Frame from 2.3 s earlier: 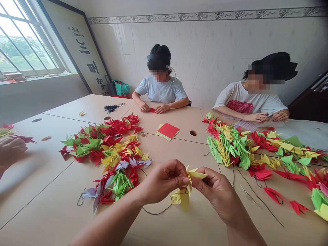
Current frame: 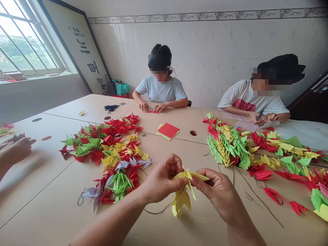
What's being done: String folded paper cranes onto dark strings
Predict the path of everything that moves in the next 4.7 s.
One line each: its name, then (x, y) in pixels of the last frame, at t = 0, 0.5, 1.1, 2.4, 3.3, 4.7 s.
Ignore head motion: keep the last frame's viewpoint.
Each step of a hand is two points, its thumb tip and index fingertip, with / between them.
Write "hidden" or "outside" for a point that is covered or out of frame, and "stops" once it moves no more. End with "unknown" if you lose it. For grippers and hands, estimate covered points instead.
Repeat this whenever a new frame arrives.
string of yellow paper cranes: (184, 191) (191, 180) (195, 186) (186, 192) (187, 201) (190, 204)
left hand: (194, 181)/(179, 172) (195, 182)/(187, 169) (197, 189)/(192, 180) (195, 181)/(189, 177) (197, 183)/(186, 182) (199, 189)/(187, 192)
right hand: (188, 178)/(189, 183) (199, 169)/(199, 178) (210, 162)/(209, 169) (192, 179)/(194, 181) (194, 180)/(196, 188) (193, 181)/(197, 189)

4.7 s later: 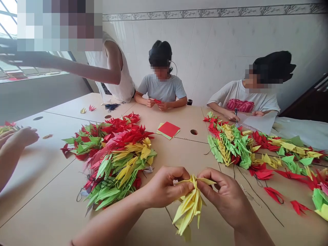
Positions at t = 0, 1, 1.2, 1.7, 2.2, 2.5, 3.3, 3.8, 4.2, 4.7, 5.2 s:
string of yellow paper cranes: (190, 203) (192, 186) (189, 179) (190, 179) (183, 179) (183, 179) (187, 185) (188, 186) (188, 190) (186, 193) (189, 196)
left hand: (199, 188)/(187, 191) (193, 176)/(189, 174) (189, 170)/(189, 170) (191, 173)/(188, 171) (188, 163)/(190, 165) (191, 165)/(191, 167) (190, 167)/(189, 172) (193, 175)/(189, 176) (196, 184)/(187, 180) (197, 185)/(186, 184) (197, 189)/(186, 184)
right hand: (193, 180)/(197, 188) (199, 168)/(200, 178) (199, 168)/(201, 177) (207, 163)/(210, 173) (192, 176)/(195, 169) (189, 174)/(191, 169) (194, 172)/(194, 180) (195, 171)/(196, 182) (191, 181)/(193, 186) (190, 185)/(199, 192) (191, 186)/(199, 192)

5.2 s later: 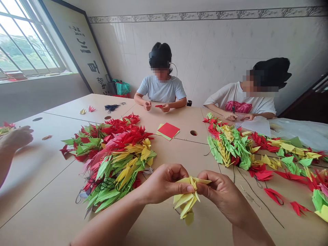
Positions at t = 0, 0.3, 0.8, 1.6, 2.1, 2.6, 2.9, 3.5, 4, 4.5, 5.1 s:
left hand: (197, 190)/(186, 185) (197, 188)/(186, 187) (193, 181)/(187, 177) (196, 190)/(187, 185) (195, 186)/(187, 182) (196, 187)/(188, 182) (194, 185)/(188, 185) (196, 188)/(187, 185) (195, 191)/(186, 185) (195, 188)/(186, 183) (197, 189)/(189, 184)
right hand: (191, 188)/(199, 193) (191, 186)/(199, 194) (194, 178)/(198, 189) (192, 183)/(198, 190) (191, 185)/(195, 189) (190, 186)/(195, 191) (189, 186)/(194, 191) (190, 184)/(194, 192) stops

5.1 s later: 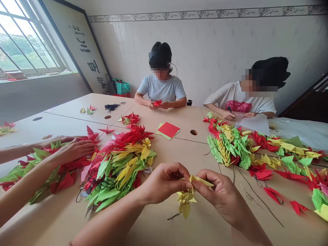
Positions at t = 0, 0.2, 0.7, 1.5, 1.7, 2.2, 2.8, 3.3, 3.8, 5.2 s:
left hand: (197, 188)/(189, 184) (195, 185)/(189, 181) (197, 188)/(188, 183) (196, 184)/(184, 177) (196, 185)/(186, 177) (193, 195)/(183, 187) (188, 206)/(180, 199) (186, 204)/(180, 199) (187, 199)/(180, 195) (189, 212)/(185, 190)
right hand: (189, 182)/(194, 191) (189, 182)/(194, 188) (189, 184)/(193, 190) (190, 184)/(192, 189) (189, 183)/(191, 190) (187, 194)/(189, 200) (184, 202)/(184, 209) (185, 200)/(183, 204) (184, 197)/(185, 204) (192, 193)/(191, 198)

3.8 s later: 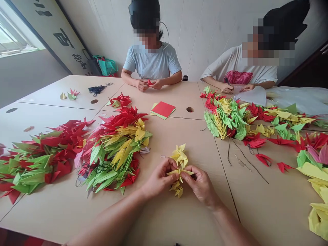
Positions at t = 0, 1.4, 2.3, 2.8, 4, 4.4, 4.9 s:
left hand: (183, 173)/(176, 170) (185, 184)/(181, 165) (176, 164)/(176, 166) (173, 161)/(171, 163) (189, 185)/(181, 171) (178, 172)/(178, 175) (184, 176)/(181, 177)
right hand: (180, 171)/(182, 177) (188, 167)/(187, 171) (183, 183)/(182, 176) (188, 178)/(185, 177) (185, 177)/(185, 183) stops

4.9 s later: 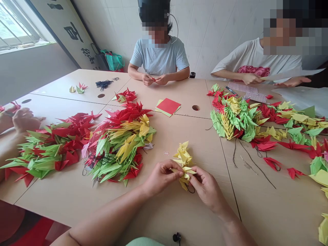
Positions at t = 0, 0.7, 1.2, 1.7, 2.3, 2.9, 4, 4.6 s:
left hand: (186, 173)/(182, 174) (187, 178)/(177, 174) (188, 180)/(176, 176) (189, 183)/(182, 170) (181, 165)/(176, 164) (183, 169)/(177, 165) (186, 173)/(181, 169) (186, 175)/(182, 173)
right hand: (186, 173)/(186, 178) (184, 174)/(187, 183) (182, 176)/(185, 182) (190, 167)/(188, 174) (182, 177)/(186, 174) (185, 174)/(185, 179) (186, 170)/(188, 178) (184, 173)/(187, 183)

